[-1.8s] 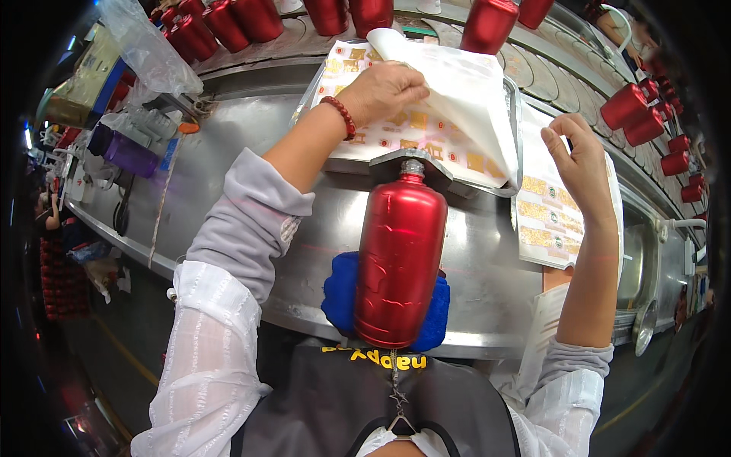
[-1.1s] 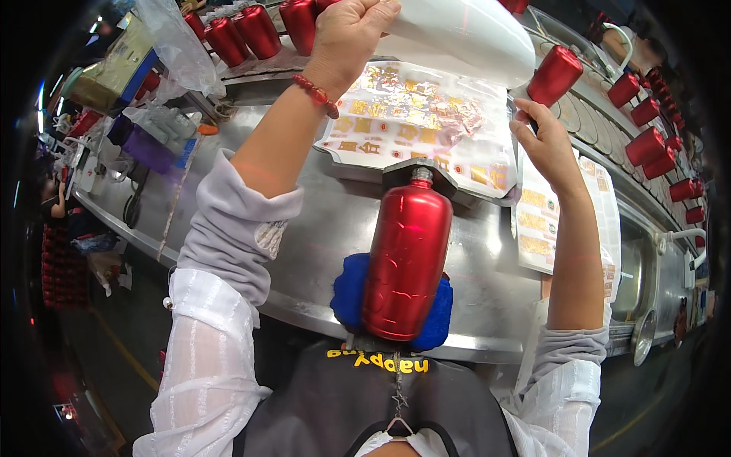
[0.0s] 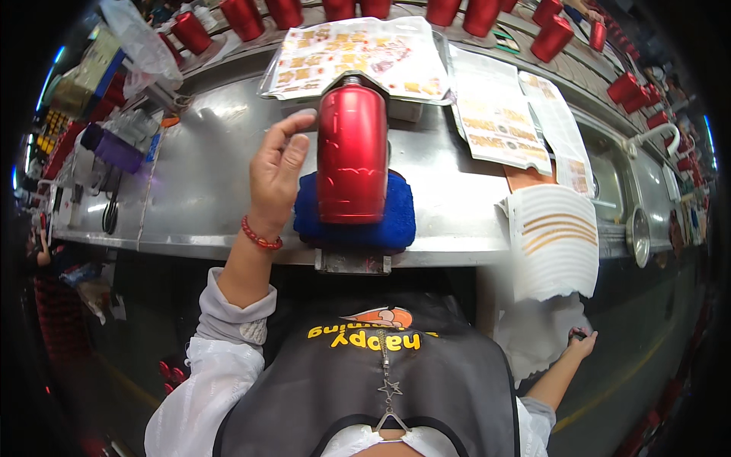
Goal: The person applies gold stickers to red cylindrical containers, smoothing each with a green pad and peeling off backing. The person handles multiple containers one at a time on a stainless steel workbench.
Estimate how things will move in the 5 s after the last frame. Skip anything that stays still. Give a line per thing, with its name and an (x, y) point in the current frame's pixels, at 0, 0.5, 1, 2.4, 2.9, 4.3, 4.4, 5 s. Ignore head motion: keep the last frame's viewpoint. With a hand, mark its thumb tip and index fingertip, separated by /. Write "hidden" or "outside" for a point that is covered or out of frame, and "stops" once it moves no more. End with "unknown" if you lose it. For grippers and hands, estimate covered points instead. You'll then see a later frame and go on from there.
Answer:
gold character sticker on clear film: (388, 55) (388, 55) (388, 55) (388, 55) (388, 55) (388, 55) (399, 55) (412, 58)
left hand: (303, 132)/(313, 116) (312, 134)/(320, 130) (297, 127)/(307, 121) (338, 85)/(338, 80) (327, 80)/(326, 74) (350, 71)/(358, 64) (349, 71)/(355, 66) (388, 70)/(392, 67)
right hand: (607, 335)/(598, 330) (418, 73)/(435, 70) (400, 68)/(409, 64) (422, 65)/(420, 63) (430, 57)/(416, 51) (427, 58)/(412, 54) (433, 59)/(425, 58) (435, 59)/(430, 57)

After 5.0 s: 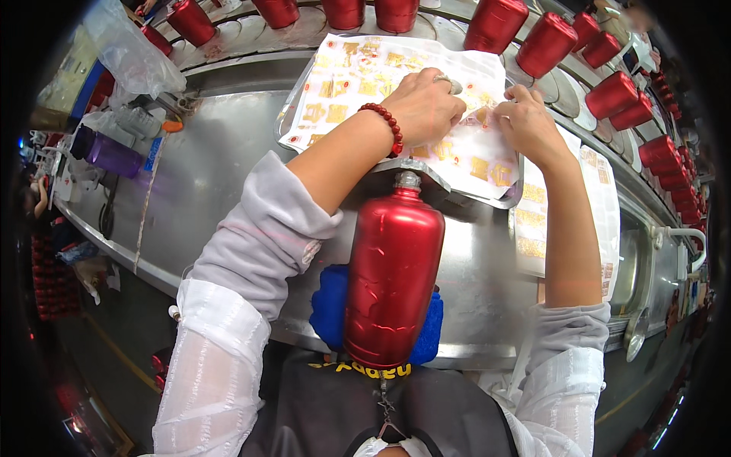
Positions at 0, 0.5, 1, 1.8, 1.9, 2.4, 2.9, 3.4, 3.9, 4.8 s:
gold character sticker on clear film: (482, 117) (486, 120) (481, 121) (478, 114) (476, 110) (487, 130) (467, 122) (465, 124) (477, 140) (496, 162)
left hand: (448, 121)/(452, 115) (444, 142)/(465, 135) (437, 142)/(451, 138) (426, 122)/(435, 105) (427, 128)/(433, 109) (410, 118)/(400, 113) (425, 115)/(428, 105) (455, 119)/(454, 110) (451, 104)/(447, 105) (455, 132)/(454, 137)
right hand: (503, 116)/(497, 110) (509, 113)/(496, 100) (509, 105)/(497, 86) (492, 102)/(493, 97) (497, 96)/(496, 92) (518, 139)/(515, 135) (480, 127)/(477, 120) (484, 121)/(481, 112) (458, 126)/(462, 123) (465, 142)/(465, 147)

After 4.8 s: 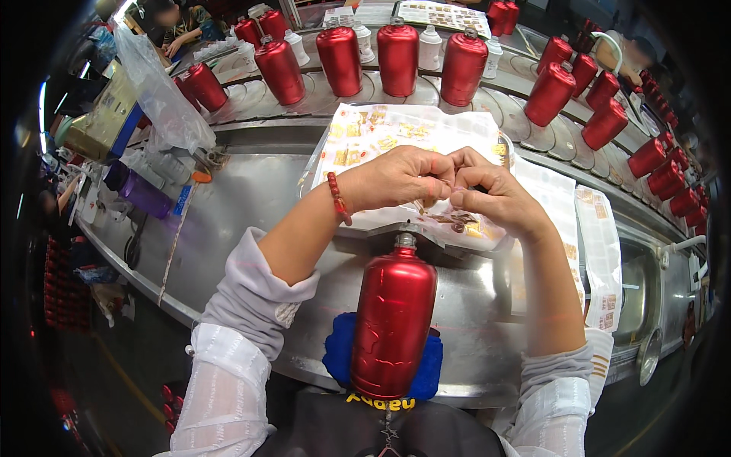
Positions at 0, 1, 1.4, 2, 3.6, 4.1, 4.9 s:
gold character sticker on clear film: (460, 218) (481, 191) (493, 192) (496, 196) (452, 248) (375, 325) (425, 323)
gold character sticker on clear film: (427, 208) (378, 157) (385, 170) (393, 187) hidden hidden hidden
dark green smoothing pad: hidden hidden hidden (542, 218) (540, 250) (502, 321) (473, 330)
left hand: (444, 193)/(444, 197) (381, 124)/(390, 134) (403, 189)/(400, 171) (409, 165)/(412, 173) (434, 223)/(422, 221) (317, 307)/(313, 304) (407, 332)/(402, 328)
right hand: (453, 201)/(455, 205) (491, 173)/(496, 182) (505, 168)/(506, 176) (524, 170)/(510, 175) (505, 259)/(515, 252) (473, 325)/(476, 320) (431, 349)/(433, 301)

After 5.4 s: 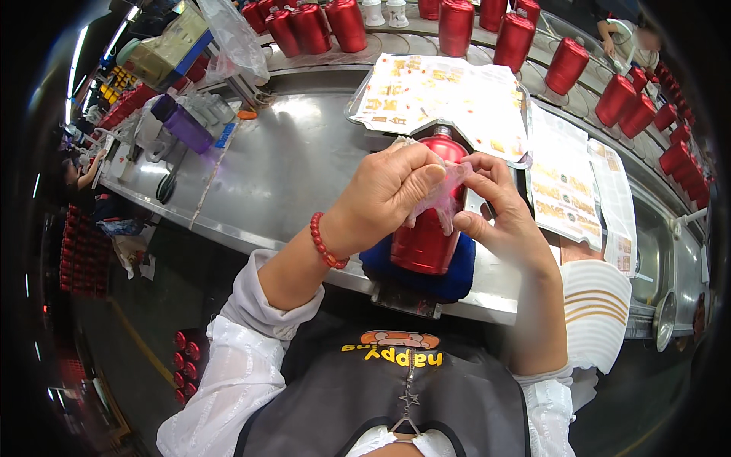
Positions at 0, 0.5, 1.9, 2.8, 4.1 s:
gold character sticker on clear film: (441, 197) (427, 204) (452, 258) (448, 252) (432, 257)
dark green smoothing pad: (487, 211) hidden hidden (486, 244) (477, 240)
left hand: (441, 175)/(437, 180) (428, 164)/(434, 181) (438, 253)/(445, 233) (426, 251)/(426, 238) (411, 251)/(401, 227)
right hand: (448, 228)/(450, 171) (446, 218)/(435, 181) (464, 273)/(464, 269) (451, 239)/(459, 238) (452, 258)/(441, 234)

